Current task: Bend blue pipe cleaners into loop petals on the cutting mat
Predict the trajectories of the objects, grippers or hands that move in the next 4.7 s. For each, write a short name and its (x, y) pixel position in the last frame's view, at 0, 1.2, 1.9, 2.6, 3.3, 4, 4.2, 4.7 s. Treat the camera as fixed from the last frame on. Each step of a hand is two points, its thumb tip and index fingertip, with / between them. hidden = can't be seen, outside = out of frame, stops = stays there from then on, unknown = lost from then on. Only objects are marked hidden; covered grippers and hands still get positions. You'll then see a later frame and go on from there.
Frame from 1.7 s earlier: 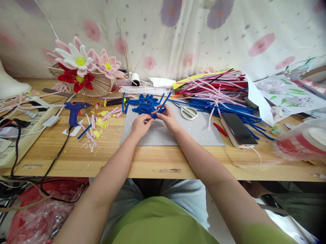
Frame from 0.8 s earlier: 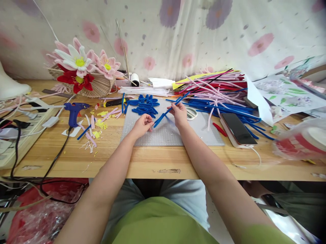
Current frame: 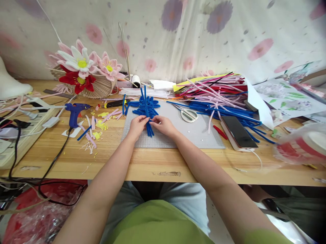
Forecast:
blue pipe cleaner petal bundle: (147, 115) (139, 112) (143, 110) (143, 111) (137, 112) (138, 109) (138, 109) (137, 114)
left hand: (151, 117)/(149, 118) (152, 117)/(147, 118) (151, 116)/(145, 119) (154, 119)/(150, 120) (141, 113)/(145, 113) (147, 113)/(149, 111) (148, 113)/(149, 112) (132, 107)/(136, 108)
right hand: (150, 122)/(153, 122) (150, 120)/(152, 124) (147, 126)/(151, 124) (151, 121)/(153, 122) (145, 120)/(149, 127) (144, 119)/(145, 122) (144, 122)/(146, 123) (146, 121)/(149, 128)

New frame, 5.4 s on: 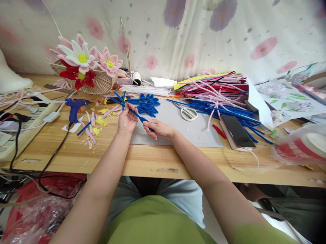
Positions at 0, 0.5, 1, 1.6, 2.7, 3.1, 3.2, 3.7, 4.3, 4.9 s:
blue pipe cleaner petal bundle: (135, 114) (141, 108) (127, 107) (132, 103) (142, 105) (144, 104) (149, 106) (154, 111) (161, 111) (163, 111)
short blue pipe cleaner piece: hidden hidden hidden hidden (151, 121) (151, 118) (153, 119) (161, 115) (165, 120) (163, 120)
left hand: (127, 105)/(129, 99) (149, 111)/(153, 114) (134, 106)/(137, 108) (134, 107)/(138, 108) (147, 114)/(145, 114) (149, 115)/(147, 115) (152, 116)/(150, 117) (150, 115)/(152, 120) (152, 120)/(153, 124) (152, 121)/(152, 126)
right hand: (142, 122)/(147, 129) (144, 119)/(147, 125) (148, 116)/(151, 122) (147, 110)/(145, 110) (153, 114)/(153, 112) (154, 115)/(156, 116) (156, 112)/(159, 113) (165, 109)/(167, 109) (163, 113)/(163, 112) (163, 114)/(160, 113)

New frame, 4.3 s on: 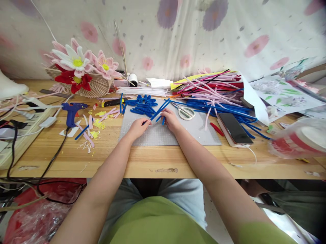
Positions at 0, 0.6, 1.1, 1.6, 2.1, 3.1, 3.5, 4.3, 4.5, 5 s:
blue pipe cleaner petal bundle: (158, 112) (161, 111) (164, 113) (158, 114) (160, 113) (147, 113) (144, 113) stops
short blue pipe cleaner piece: (163, 120) (161, 121) (163, 116) (156, 124) hidden hidden hidden hidden hidden hidden
left hand: (151, 121)/(151, 125) (151, 122)/(151, 127) (152, 124)/(152, 129) (151, 122)/(153, 122) (148, 119)/(149, 124) (149, 116)/(145, 116) (151, 120)/(147, 116) (147, 116)/(146, 116) (149, 117)/(147, 115) (147, 116)/(143, 114)
right hand: (160, 114)/(161, 113) (161, 114)/(158, 114) (166, 108)/(165, 107) (155, 120)/(152, 117) (160, 108)/(158, 111) (147, 124)/(150, 117) (150, 121)/(153, 120) (151, 119)/(153, 122) stops

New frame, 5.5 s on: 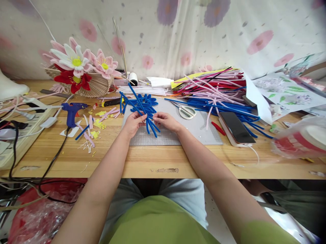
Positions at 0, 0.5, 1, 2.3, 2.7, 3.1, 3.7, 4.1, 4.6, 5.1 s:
blue pipe cleaner petal bundle: (144, 114) (142, 111) (135, 109) (126, 110) (140, 113) (140, 112) (138, 110) (137, 113) (138, 112) (131, 117)
left hand: (147, 115)/(144, 114) (147, 114)/(143, 114) (143, 111)/(139, 112) (136, 107)/(135, 110) (150, 114)/(148, 117) (147, 112)/(147, 115) (141, 108)/(143, 110) (136, 108)/(138, 109) (135, 106)/(139, 107) (108, 104)/(114, 105)
right hand: (153, 118)/(154, 119) (142, 129)/(148, 123) (145, 127)/(146, 129) (144, 125)/(150, 129) (148, 118)/(149, 118) (147, 119)/(149, 124) (144, 122)/(145, 125) (144, 119)/(147, 125) (146, 119)/(148, 126) (140, 123)/(144, 130)

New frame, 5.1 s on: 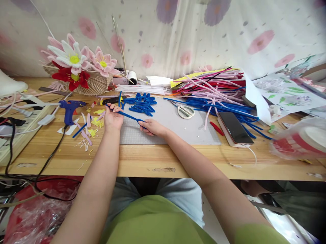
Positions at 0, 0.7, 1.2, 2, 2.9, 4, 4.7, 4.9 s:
blue pipe cleaner petal bundle: (128, 116) (122, 121) (125, 115) (134, 105) (127, 102) (153, 114) stops
left hand: (106, 102)/(111, 104) (102, 106)/(102, 110) (103, 100)/(111, 102) (143, 109)/(142, 112) (134, 108)/(138, 108) (149, 116)/(150, 120) (146, 116)/(147, 117) (147, 118)/(147, 118)
right hand: (138, 121)/(141, 129) (131, 128)/(137, 134) (135, 124)/(139, 131) (141, 118)/(142, 124) (143, 124)/(146, 128) (151, 113)/(155, 115) (150, 118)/(147, 114) (149, 117)/(148, 116)

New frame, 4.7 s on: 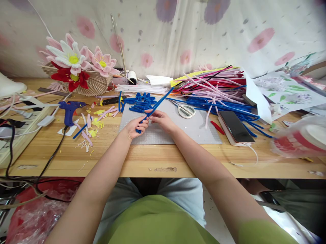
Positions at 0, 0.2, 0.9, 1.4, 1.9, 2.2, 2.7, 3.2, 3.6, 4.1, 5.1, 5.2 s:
blue pipe cleaner petal bundle: (152, 112) (153, 112) (153, 112) (152, 113) (150, 113) (150, 113) (151, 111) (146, 114) (143, 111) (138, 106) (151, 116) (152, 116)
left hand: (146, 116)/(147, 117) (147, 118)/(148, 118) (151, 117)/(151, 119) (149, 116)/(150, 117) (147, 117)/(148, 117) (149, 117)/(151, 119) (149, 117)/(151, 114) (152, 120)/(150, 120) (147, 113)/(145, 115) (143, 110)/(140, 112) (146, 115)/(147, 114) (150, 116)/(150, 115)
right hand: (150, 118)/(147, 114) (150, 117)/(148, 116) (150, 113)/(153, 115) (150, 113)/(153, 111) (150, 113)/(150, 113) (150, 115)/(152, 117) (151, 114)/(152, 115) (149, 115)/(148, 111) (147, 115)/(147, 118) (142, 117)/(142, 120) (153, 115)/(155, 120) (153, 113)/(155, 118)

